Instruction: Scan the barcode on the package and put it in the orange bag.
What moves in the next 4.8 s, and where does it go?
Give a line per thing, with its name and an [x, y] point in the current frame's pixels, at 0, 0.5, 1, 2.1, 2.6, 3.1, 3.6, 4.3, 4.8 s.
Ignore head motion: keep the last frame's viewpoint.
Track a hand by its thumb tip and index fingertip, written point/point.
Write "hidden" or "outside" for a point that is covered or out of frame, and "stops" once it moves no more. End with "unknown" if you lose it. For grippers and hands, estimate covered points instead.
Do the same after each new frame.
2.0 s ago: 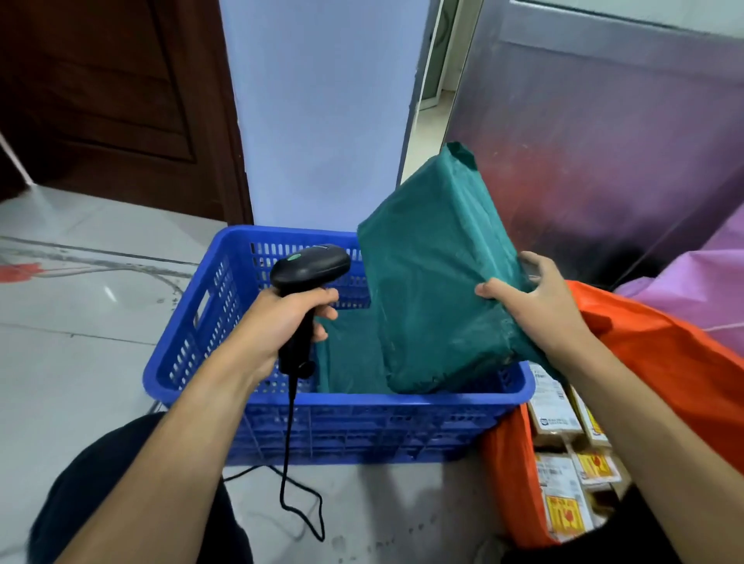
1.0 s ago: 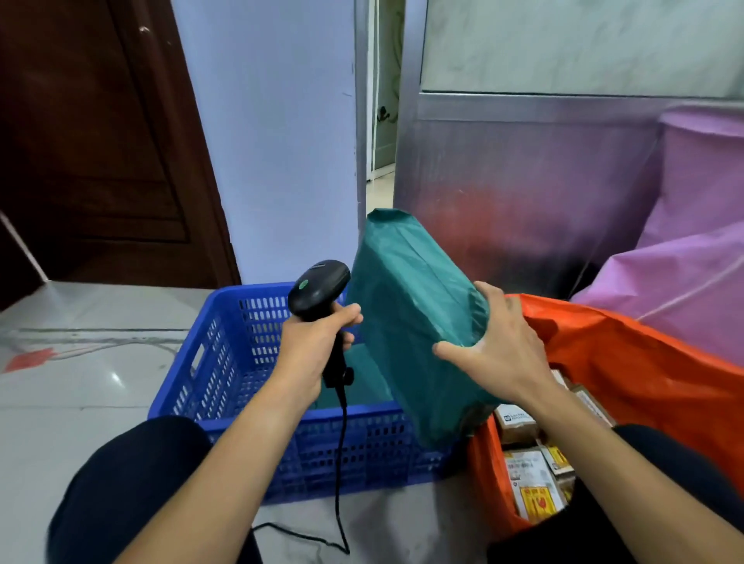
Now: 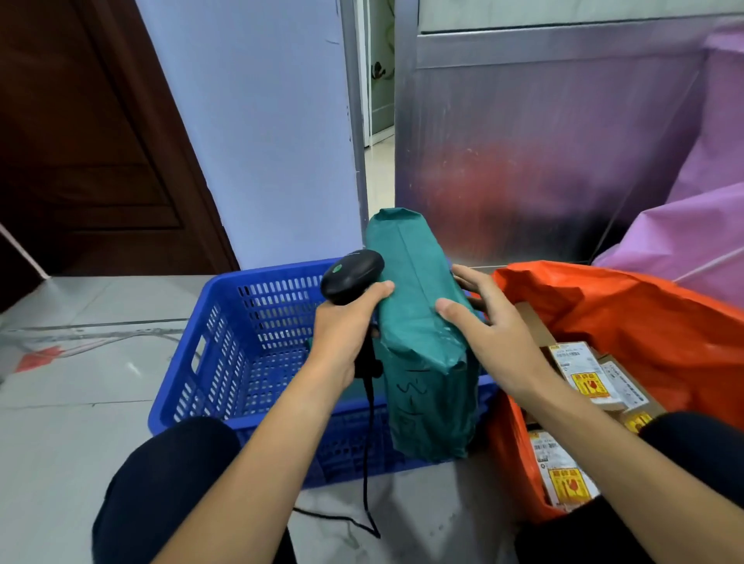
black barcode scanner: [357, 300] [284, 320] [279, 322] [324, 361] [323, 326] [347, 342] [352, 347] [353, 352] [359, 358]
green plastic package: [421, 331] [374, 341] [377, 340] [428, 365] [454, 293] [451, 296] [441, 299] [444, 301] [449, 301]
left hand: [395, 287]/[384, 290] [321, 312]/[324, 315] [310, 320]/[316, 322] [354, 363]/[346, 375] [351, 317]/[358, 324] [387, 335]/[380, 345] [390, 342]/[382, 349] [393, 347]/[387, 351] [396, 348]/[385, 363]
right hand: [439, 302]/[446, 266] [384, 313]/[413, 318] [404, 337]/[407, 367] [461, 369]/[455, 382] [474, 332]/[505, 314] [475, 345]/[524, 300] [472, 360]/[515, 303] stops

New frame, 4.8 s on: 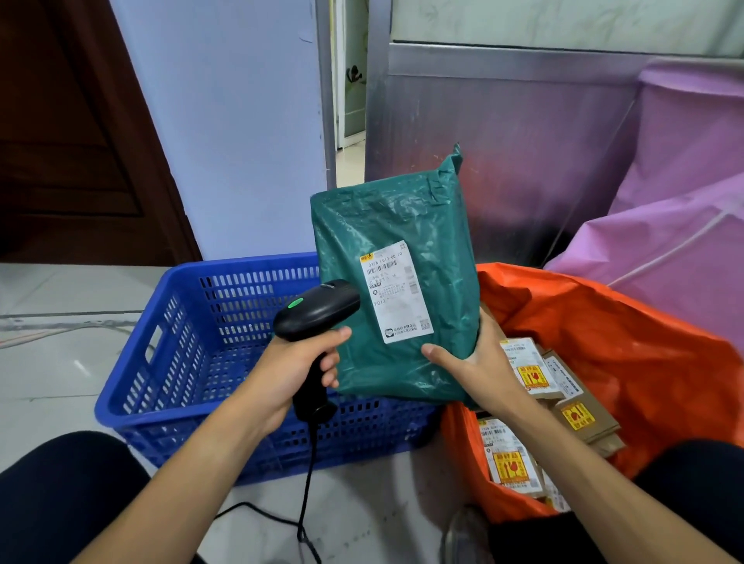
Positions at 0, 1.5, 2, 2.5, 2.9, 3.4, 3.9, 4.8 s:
black barcode scanner: [314, 340] [480, 323] [505, 350] [503, 360] [490, 361] [445, 318] [344, 309] [244, 325]
green plastic package: [398, 285] [622, 317] [588, 336] [563, 365] [579, 373] [580, 352] stops
left hand: [350, 332]/[338, 344] [510, 327]/[500, 333] [531, 349]/[526, 354] [528, 360]/[526, 357] [516, 359]/[511, 363] [471, 315]/[470, 320] [373, 300]/[369, 302] [269, 311]/[269, 316]
right hand: [419, 346]/[461, 298] [677, 377]/outside [630, 398]/[675, 345] [582, 447]/[614, 388] [597, 447]/[622, 404] [575, 330]/[594, 338] [474, 331]/[484, 334] [372, 338]/[388, 342]

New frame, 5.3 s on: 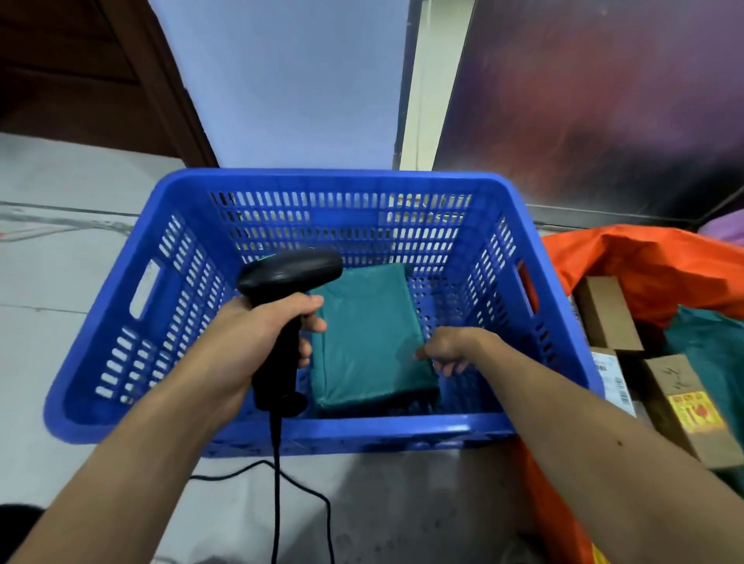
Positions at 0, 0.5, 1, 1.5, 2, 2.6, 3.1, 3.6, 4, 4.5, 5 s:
black barcode scanner: [282, 316] [283, 310] [269, 309] [244, 301] [222, 297] [219, 286] [260, 323] [329, 424] [377, 482] [419, 510] [401, 423]
green plastic package: [367, 337] [366, 335] [363, 334] [342, 321] [328, 330] [357, 289] [510, 232] [706, 432] [732, 554] outside outside
left hand: [321, 298]/[320, 304] [319, 293]/[318, 298] [306, 290]/[306, 300] [283, 281]/[283, 288] [260, 273]/[261, 281] [253, 265]/[258, 270] [297, 296]/[326, 304] [378, 399]/[396, 421] [460, 509]/[443, 445] [504, 550]/[470, 472] [456, 428]/[455, 411]
right hand: [420, 354]/[437, 359] [422, 349]/[437, 355] [416, 355]/[426, 354] [365, 327]/[379, 301] [321, 355]/[370, 292] [384, 296]/[422, 240] [578, 237]/[594, 211] outside/[698, 336] outside/[685, 416] outside/[734, 399] [680, 506]/outside

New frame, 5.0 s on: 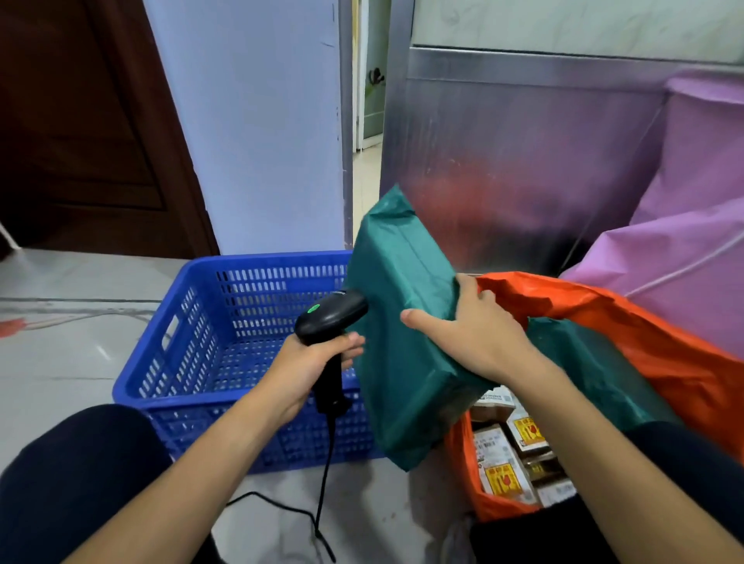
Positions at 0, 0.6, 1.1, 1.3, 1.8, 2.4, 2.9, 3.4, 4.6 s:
black barcode scanner: [329, 342] [292, 321] [219, 305] [206, 308] [224, 331] [255, 338] [295, 347] [306, 349] [301, 362]
green plastic package: [413, 326] [364, 339] [316, 346] [310, 346] [329, 354] [359, 329] [433, 279] [437, 290] [421, 293]
left hand: [355, 341]/[356, 336] [324, 294]/[323, 312] [255, 308]/[269, 316] [246, 310]/[255, 319] [256, 337]/[264, 338] [280, 333]/[277, 330] [317, 338]/[324, 339] [334, 339]/[340, 347] [335, 355]/[330, 357]
right hand: [402, 312]/[455, 277] [362, 331]/[386, 272] [330, 348]/[350, 331] [349, 362]/[369, 367] [379, 354]/[359, 373] [399, 333]/[387, 335] [453, 298]/[483, 300] [455, 309]/[493, 302] [443, 325]/[479, 298]

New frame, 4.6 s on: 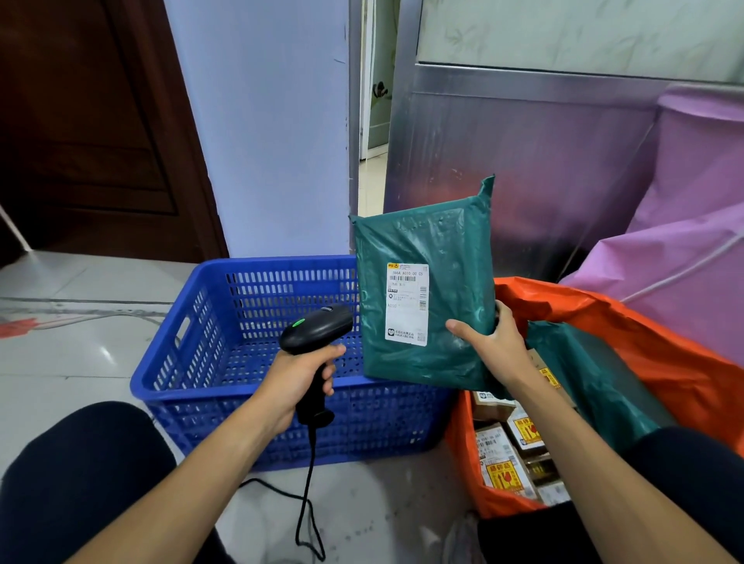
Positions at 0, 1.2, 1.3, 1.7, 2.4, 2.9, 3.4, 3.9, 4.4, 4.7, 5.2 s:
black barcode scanner: [313, 355] [351, 345] [364, 348] [386, 356] [397, 367] [406, 352] [421, 346] [421, 338] [415, 359] stops
green plastic package: [425, 293] [470, 278] [492, 273] [586, 309] [570, 372] [562, 375] [565, 360] stops
large orange bag: [587, 393] [587, 393] [587, 393] [587, 393] [587, 393] [587, 393] [587, 393] [587, 393] [578, 406] [586, 406] [590, 404]
left hand: [345, 349]/[340, 351] [376, 341]/[375, 345] [388, 344]/[387, 349] [413, 355]/[409, 359] [425, 369]/[420, 374] [433, 350]/[429, 355] [447, 344]/[443, 349] [446, 341]/[442, 344] [439, 366]/[437, 366] [441, 368]/[438, 370] [442, 370]/[439, 373]
right hand: [447, 321]/[481, 298] [491, 307]/[539, 282] [513, 299]/[560, 277] [617, 313]/[654, 311] [595, 359]/[613, 375] [597, 367]/[638, 350] [512, 369]/[523, 380] [495, 379]/[514, 392] [473, 424]/[485, 436] [491, 391]/[491, 407] [481, 365]/[481, 381]

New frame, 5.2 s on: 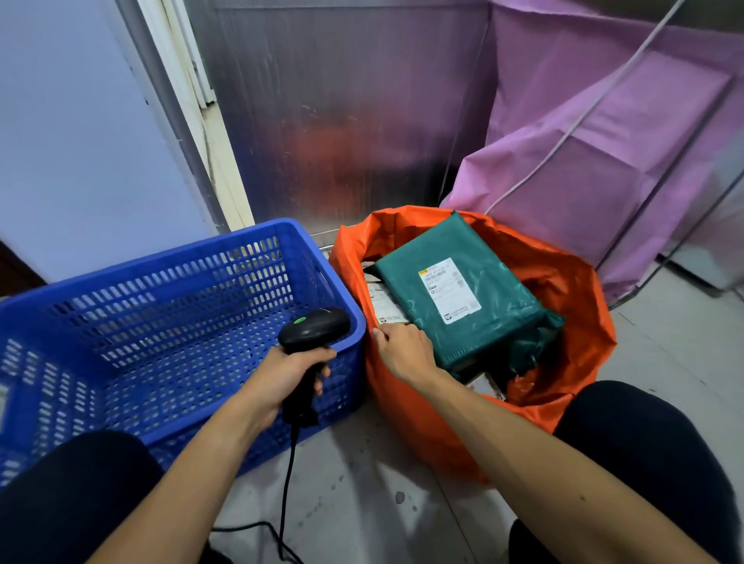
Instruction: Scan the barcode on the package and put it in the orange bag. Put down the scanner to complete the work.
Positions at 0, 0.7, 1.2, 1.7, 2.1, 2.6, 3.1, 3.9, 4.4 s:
black barcode scanner: [308, 356] [280, 361] [218, 313] [51, 284] outside outside outside outside outside
left hand: [335, 353]/[333, 356] [307, 357]/[307, 360] [225, 307]/[234, 302] [69, 278]/[68, 266] outside outside/[5, 339] outside outside outside
right hand: [377, 326]/[382, 340] [379, 330]/[377, 332] [263, 299]/[262, 297] [41, 340]/[82, 291] outside/[11, 274] [7, 363]/[17, 317] outside outside outside

